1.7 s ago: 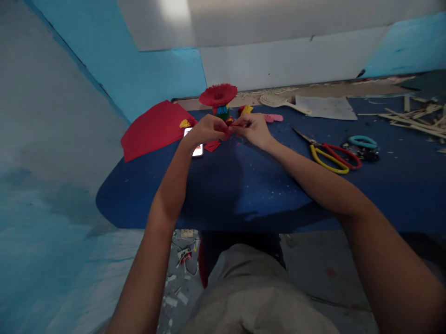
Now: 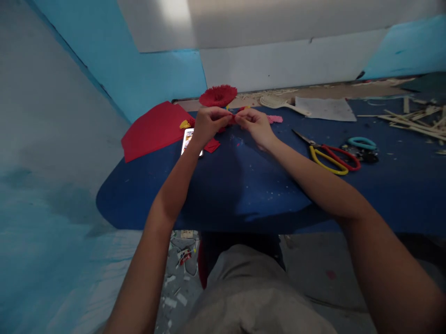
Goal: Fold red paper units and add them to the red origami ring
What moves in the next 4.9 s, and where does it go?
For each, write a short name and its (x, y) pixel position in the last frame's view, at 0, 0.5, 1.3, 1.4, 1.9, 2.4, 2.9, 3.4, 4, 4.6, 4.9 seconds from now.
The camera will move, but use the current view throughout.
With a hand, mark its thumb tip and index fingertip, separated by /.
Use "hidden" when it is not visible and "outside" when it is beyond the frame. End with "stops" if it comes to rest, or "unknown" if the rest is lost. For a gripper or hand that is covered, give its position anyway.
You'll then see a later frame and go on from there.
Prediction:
small red folded paper piece: (233, 119) (232, 123) (235, 124) (236, 123) (234, 125) (233, 123) (228, 125) (230, 126) (231, 129) (232, 126) (232, 122)
left hand: (231, 117)/(232, 116) (231, 122)/(229, 127) (234, 125)/(235, 127) (236, 124)/(235, 125) (233, 121)/(230, 127) (228, 125)/(231, 127) (226, 121)/(229, 127) (226, 122)/(229, 128) (228, 130)/(230, 135) (231, 125)/(232, 131) (230, 123)/(232, 130)
right hand: (233, 115)/(233, 119) (233, 126)/(234, 121) (232, 123)/(229, 120) (232, 123)/(231, 125) (229, 124)/(232, 129) (233, 121)/(234, 121) (234, 126)/(229, 127) (230, 127)/(228, 128) (232, 131)/(228, 122) (232, 122)/(234, 127) (231, 121)/(237, 121)

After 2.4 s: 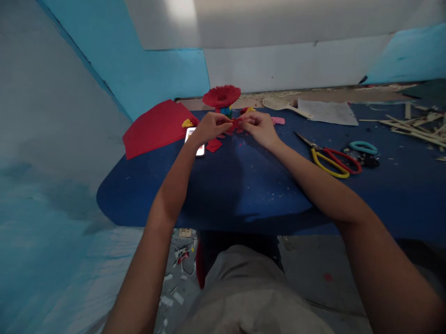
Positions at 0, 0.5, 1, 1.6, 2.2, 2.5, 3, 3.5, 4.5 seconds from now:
left hand: (231, 125)/(233, 128) (228, 122)/(231, 128) (229, 122)/(232, 128) (231, 130)/(232, 136) (234, 126)/(234, 132) (232, 124)/(235, 130) (235, 125)/(238, 132) (238, 117)/(241, 125) (243, 117)/(240, 127)
right hand: (236, 121)/(237, 122) (237, 127)/(231, 128) (233, 128)/(231, 128) (235, 131)/(231, 122) (235, 123)/(237, 127) (234, 122)/(239, 122) (235, 118)/(239, 126) (242, 110)/(245, 123) (237, 116)/(241, 119)

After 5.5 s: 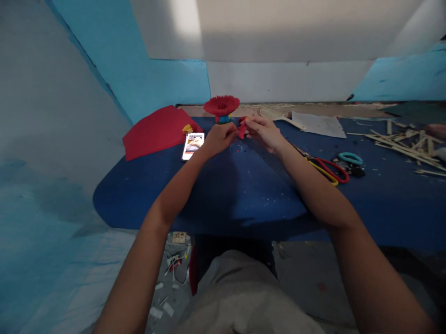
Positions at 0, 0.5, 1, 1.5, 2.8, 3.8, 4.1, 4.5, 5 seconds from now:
right hand: (242, 118)/(241, 125) (240, 129)/(241, 129) (237, 126)/(239, 132) (238, 125)/(239, 129) (238, 125)/(233, 122) (239, 118)/(239, 122) (238, 124)/(236, 126) stops

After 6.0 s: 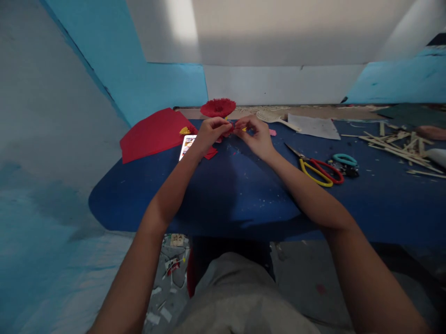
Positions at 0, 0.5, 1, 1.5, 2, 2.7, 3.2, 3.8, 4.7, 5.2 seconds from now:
small red folded paper piece: (232, 129) (230, 132) (232, 142) (243, 150) (243, 153) (242, 151) (241, 156) (251, 149) hidden hidden
small red paper piece: (210, 153) (210, 153) (210, 153) (210, 153) (210, 153) (210, 153) (210, 153) (214, 154) (237, 149) (245, 146)
left hand: (230, 125)/(231, 127) (228, 134)/(229, 138) (199, 130)/(204, 135) (188, 139)/(191, 139) (184, 150)/(192, 154) (185, 142)/(191, 144) (189, 141)/(192, 141) (215, 157)/(211, 158) (233, 151)/(237, 150) (242, 151)/(242, 150)
right hand: (232, 129)/(232, 128) (230, 133)/(230, 135) (230, 142)/(232, 144) (245, 153)/(245, 153) (245, 158)/(243, 158) (244, 156)/(242, 157) (242, 159)/(240, 162) (251, 149)/(250, 150) (244, 152)/(241, 155) (245, 148)/(246, 141)

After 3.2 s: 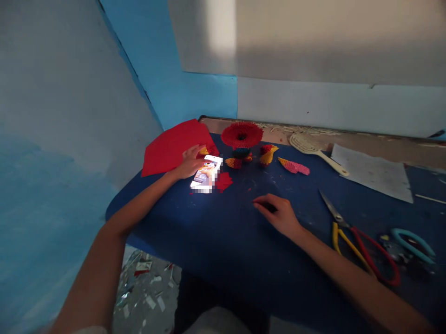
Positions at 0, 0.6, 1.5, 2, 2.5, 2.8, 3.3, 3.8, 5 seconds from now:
small red folded paper piece: (254, 201) (271, 188) hidden hidden hidden (267, 193) stops
small red paper piece: (224, 181) (227, 182) (251, 191) (260, 192) (262, 198) (261, 205) (259, 193) (256, 208) (260, 206)
left hand: (205, 161)/(210, 159) (227, 186)/(224, 184) (246, 191)/(252, 190) (256, 198)/(257, 194) (258, 200)/(261, 202) (260, 205)/(257, 210) (260, 196)/(260, 199) (259, 200)/(258, 202) (257, 207)/(259, 209)
right hand: (255, 203)/(252, 204) (270, 187)/(269, 187) (258, 198)/(254, 197) (260, 196)/(264, 185) (259, 195)/(263, 196) (260, 202)/(263, 204) (267, 202)/(262, 201) (262, 210)/(257, 211) (263, 205)/(262, 209)

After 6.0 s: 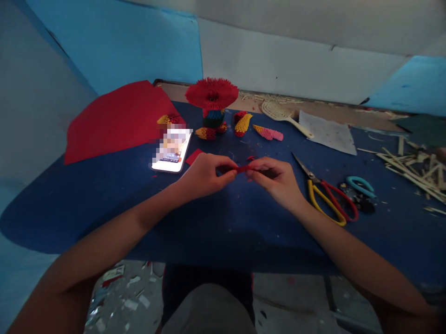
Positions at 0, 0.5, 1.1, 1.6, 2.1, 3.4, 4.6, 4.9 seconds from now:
small red paper piece: (242, 169) (238, 174) (236, 177) (240, 183) (239, 171) (245, 180) (244, 177) (240, 177)
left hand: (235, 174)/(238, 176) (234, 175)/(234, 184) (238, 173)/(234, 183) (235, 184)/(234, 190) (238, 170)/(240, 179) (245, 174)/(241, 185) (239, 181)/(238, 184) (237, 178)/(237, 182)
right hand: (245, 171)/(246, 171) (248, 173)/(240, 174) (247, 178)/(239, 181) (241, 178)/(245, 176) (245, 179)/(241, 178) (248, 179)/(245, 183) (245, 176)/(243, 182) (243, 176)/(241, 178)

